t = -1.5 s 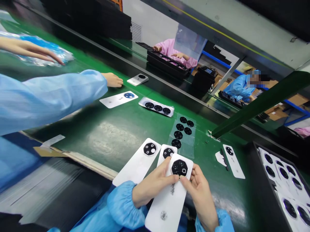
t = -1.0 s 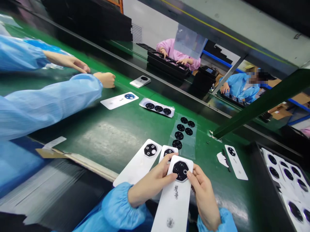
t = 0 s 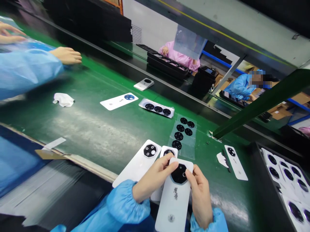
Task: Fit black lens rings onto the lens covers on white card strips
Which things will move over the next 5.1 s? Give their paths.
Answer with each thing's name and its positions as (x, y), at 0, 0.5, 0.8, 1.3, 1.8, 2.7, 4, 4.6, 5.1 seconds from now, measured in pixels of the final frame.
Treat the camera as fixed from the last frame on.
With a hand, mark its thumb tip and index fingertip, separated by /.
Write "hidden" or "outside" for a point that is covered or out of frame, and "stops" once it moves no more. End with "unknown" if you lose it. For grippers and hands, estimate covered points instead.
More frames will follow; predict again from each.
white phone back cover: (175, 195) (177, 200) (170, 178) (210, 114) (205, 118) (229, 135) stops
white phone back cover: (165, 155) (165, 155) (165, 155) (164, 176) (170, 183) (174, 199) (174, 197) (176, 197) (177, 197)
black round lens ring: (177, 145) (177, 145) (177, 145) (177, 145) (177, 145) (177, 143) (178, 146) (200, 152) (203, 163)
left hand: (180, 161)/(175, 169) (183, 167)/(175, 173) (171, 148)/(164, 157) (165, 164)/(171, 147) (169, 175)/(173, 144) (177, 188)/(176, 165) (176, 184)/(176, 160) (180, 184)/(180, 160) (181, 181)/(181, 161)
right hand: (186, 169)/(184, 174) (183, 168)/(183, 180) (176, 183)/(176, 188) (211, 116)/(211, 116) (206, 118)/(208, 116) (176, 152)/(180, 141) (179, 152)/(180, 143) (200, 158)/(201, 149) (205, 172)/(204, 159)

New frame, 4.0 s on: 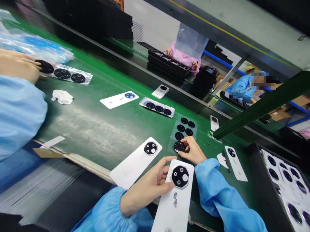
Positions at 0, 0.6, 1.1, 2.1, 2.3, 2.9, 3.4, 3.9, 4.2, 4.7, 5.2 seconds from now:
black round lens ring: (179, 146) (202, 153) (207, 165) (186, 177) (186, 177) (186, 177) (187, 177) (186, 177) (185, 178) (181, 175) (179, 173)
left hand: (178, 185)/(178, 160) (182, 186)/(181, 161) (182, 182)/(182, 162) (181, 183)/(183, 161) (182, 184)/(183, 161) (182, 182)/(183, 161) (182, 183)/(184, 161) (182, 182)/(184, 160) (178, 169)/(183, 160) (177, 166)/(179, 156) (175, 165)/(179, 155)
right hand: (180, 152)/(181, 143) (201, 159)/(203, 149) (206, 173)/(205, 160) (192, 186)/(189, 172) (192, 187)/(188, 173) (192, 187)/(187, 173) (192, 186)/(188, 173) (192, 186)/(186, 174) (189, 187)/(185, 174) (184, 183)/(186, 168) (192, 191)/(190, 173)

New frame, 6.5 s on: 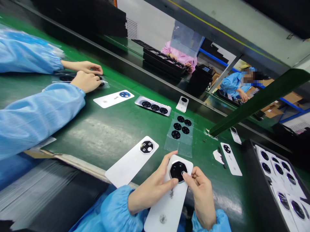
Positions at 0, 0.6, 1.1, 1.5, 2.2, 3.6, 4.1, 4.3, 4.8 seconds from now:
white phone back cover: (171, 195) (173, 202) (175, 197) (176, 195) (186, 196) (162, 169) (175, 94) (164, 90) (169, 97)
white phone back cover: (132, 162) (132, 162) (132, 162) (132, 162) (132, 162) (132, 162) (138, 159) (138, 157) (139, 153)
black round lens ring: (178, 171) (179, 181) (184, 172) (182, 169) (181, 168) (160, 144) (175, 85) (164, 83) (168, 91)
left hand: (179, 178)/(177, 153) (183, 166)/(173, 173) (184, 175)/(179, 171) (182, 170)/(179, 170) (178, 159)/(174, 165) (167, 153)/(164, 150) (139, 162)/(136, 144) (135, 162)/(139, 145) (135, 158)/(136, 146)
right hand: (184, 173)/(186, 179) (183, 170)/(185, 179) (191, 161)/(187, 170) (181, 173)/(179, 170) (186, 164)/(179, 175) (175, 177)/(175, 180) (178, 101)/(177, 101) (167, 93)/(168, 92) (183, 114)/(182, 113)

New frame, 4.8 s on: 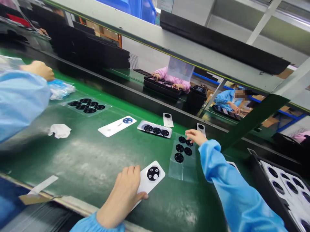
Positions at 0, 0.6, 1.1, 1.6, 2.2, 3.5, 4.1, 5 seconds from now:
white phone back cover: (144, 183) (155, 214) (167, 223) (167, 224) (169, 223) (165, 197) (166, 200) (171, 208)
black round lens ring: (179, 157) (179, 158) (180, 157) (181, 158) (191, 172) (182, 168) (183, 168) (185, 176)
left hand: (140, 190)/(140, 175) (162, 195)/(158, 181) (173, 204)/(169, 187) (173, 204)/(169, 187) (177, 204)/(171, 188) (165, 182)/(162, 175) (169, 187)/(165, 182) (175, 192)/(172, 176)
right hand: (185, 134)/(184, 133) (178, 154)/(178, 151) (180, 162)/(180, 154) (182, 163)/(182, 154) (193, 179)/(193, 168) (187, 175)/(188, 167) (188, 175)/(189, 166) (192, 186)/(190, 173)

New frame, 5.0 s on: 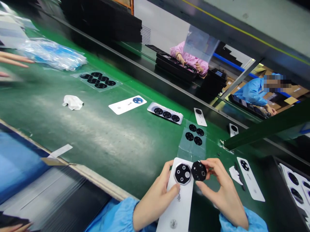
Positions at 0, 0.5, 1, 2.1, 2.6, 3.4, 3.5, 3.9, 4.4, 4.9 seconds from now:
white phone back cover: (178, 197) (181, 204) (180, 204) (181, 205) (180, 205) (178, 202) (178, 202) (177, 202) (175, 202) (174, 202)
black round lens ring: (199, 171) (187, 178) (187, 178) (187, 179) (187, 180) (184, 177) stops
left hand: (184, 182)/(181, 165) (186, 190)/(185, 169) (187, 191)/(187, 170) (185, 189)/(184, 168) (181, 176)/(184, 168) (180, 173)/(182, 168) stops
right hand: (201, 179)/(201, 165) (192, 188)/(189, 173) (192, 187)/(189, 173) (193, 190)/(189, 175) (192, 190)/(188, 177) (187, 187)/(188, 171) (190, 187)/(190, 171) (198, 193)/(195, 174) (198, 194)/(193, 176) (202, 189)/(198, 171)

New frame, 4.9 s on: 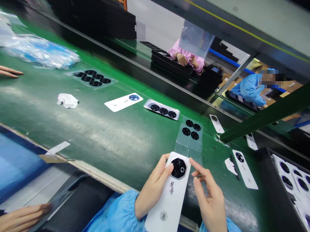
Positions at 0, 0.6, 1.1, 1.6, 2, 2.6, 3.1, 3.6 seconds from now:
white phone back cover: (170, 190) (172, 192) (172, 194) (175, 194) (173, 195) (174, 192) (175, 193) (181, 194)
black round lens ring: (178, 168) (180, 170) (180, 171) (181, 175) (180, 175) (179, 168) (182, 170) (184, 167)
left hand: (175, 164)/(177, 160) (186, 180)/(180, 165) (188, 179)/(185, 166) (185, 165)/(179, 171) (186, 163)/(176, 170) (191, 166)/(183, 164) (185, 160)/(181, 165) (183, 162)/(178, 171)
right hand: (197, 177)/(193, 162) (189, 171)/(191, 177) (186, 172)/(187, 176) (188, 169)/(188, 174) (190, 166)/(186, 175) (186, 180)/(180, 180) (188, 172)/(184, 175) (188, 172)/(184, 172)

